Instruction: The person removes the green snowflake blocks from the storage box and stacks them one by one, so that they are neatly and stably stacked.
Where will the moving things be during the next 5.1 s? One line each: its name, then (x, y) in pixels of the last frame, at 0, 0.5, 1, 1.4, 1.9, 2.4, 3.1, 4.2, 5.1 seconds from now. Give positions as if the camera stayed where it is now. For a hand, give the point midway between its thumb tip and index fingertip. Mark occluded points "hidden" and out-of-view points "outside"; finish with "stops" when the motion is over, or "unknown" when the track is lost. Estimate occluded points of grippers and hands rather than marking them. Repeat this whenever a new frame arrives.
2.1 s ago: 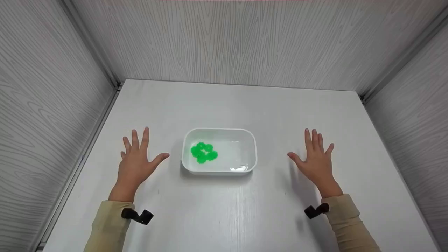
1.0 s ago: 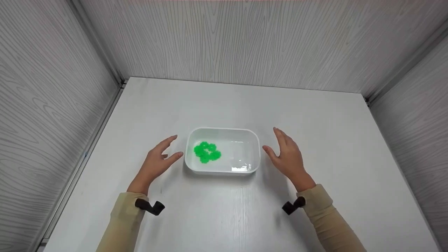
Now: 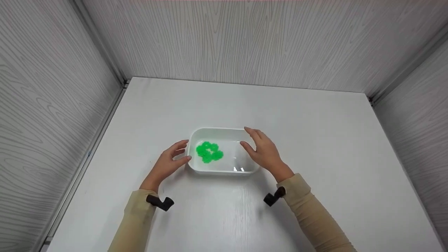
green snowflake block: (217, 155) (217, 155) (217, 155) (217, 155) (218, 154) (218, 154) (219, 151) (233, 147) (254, 149)
right hand: (240, 132) (228, 141) (219, 148) (214, 148) (213, 153) (213, 154) (213, 148) (230, 145) (251, 146)

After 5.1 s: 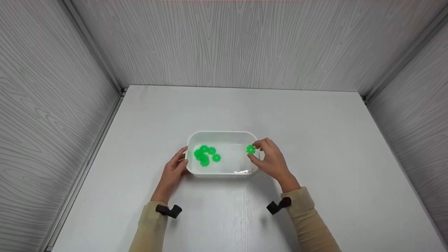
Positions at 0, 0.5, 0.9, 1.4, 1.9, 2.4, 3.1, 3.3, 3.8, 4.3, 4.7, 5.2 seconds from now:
green snowflake block: (251, 150) (270, 153) (281, 158) (290, 164) stops
right hand: (248, 147) (267, 151) (278, 156) (286, 162) (288, 163) (288, 163) (285, 159) (281, 157) (270, 154) (248, 152) (231, 153) (221, 148)

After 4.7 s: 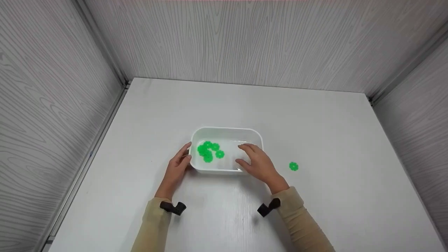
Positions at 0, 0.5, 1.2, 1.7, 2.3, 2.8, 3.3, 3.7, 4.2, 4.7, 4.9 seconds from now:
green snowflake block: (220, 154) (220, 154) (220, 154) (220, 154) (220, 153) (221, 148) (224, 149) (229, 146) (237, 151) (249, 155) (253, 157)
right hand: (235, 150) (225, 145) (218, 148) (216, 152) (217, 150) (218, 145) (221, 145) (225, 143) (235, 147) (246, 152) (250, 154)

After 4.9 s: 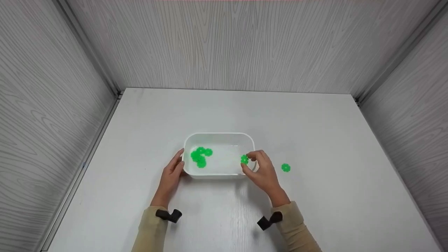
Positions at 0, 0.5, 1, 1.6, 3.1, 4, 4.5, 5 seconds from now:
green snowflake block: (244, 160) (260, 162) (275, 167) (290, 170) (285, 167) stops
right hand: (242, 157) (258, 160) (271, 164) (287, 168) (283, 162) (270, 156) (252, 152) (235, 151)

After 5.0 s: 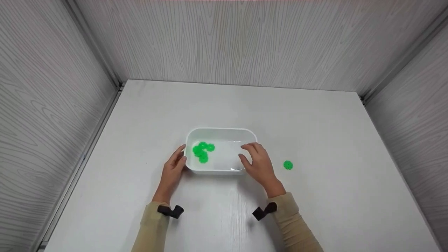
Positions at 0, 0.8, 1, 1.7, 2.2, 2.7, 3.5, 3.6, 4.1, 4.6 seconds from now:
right hand: (238, 148) (216, 145) (212, 143) (207, 140) (207, 144) (208, 146) (207, 144) (207, 145) (209, 147) (214, 148)

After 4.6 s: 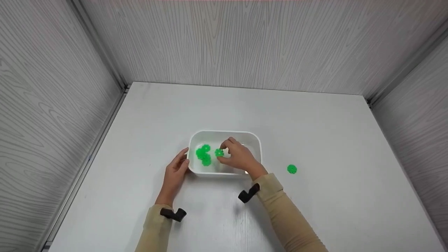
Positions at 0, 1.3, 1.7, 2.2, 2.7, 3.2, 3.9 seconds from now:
green snowflake block: (219, 153) (235, 152) (241, 156) (253, 160) (269, 161) (281, 165) (295, 167)
right hand: (217, 151) (233, 150) (238, 154) (250, 157) (266, 158) (278, 163) (292, 166)

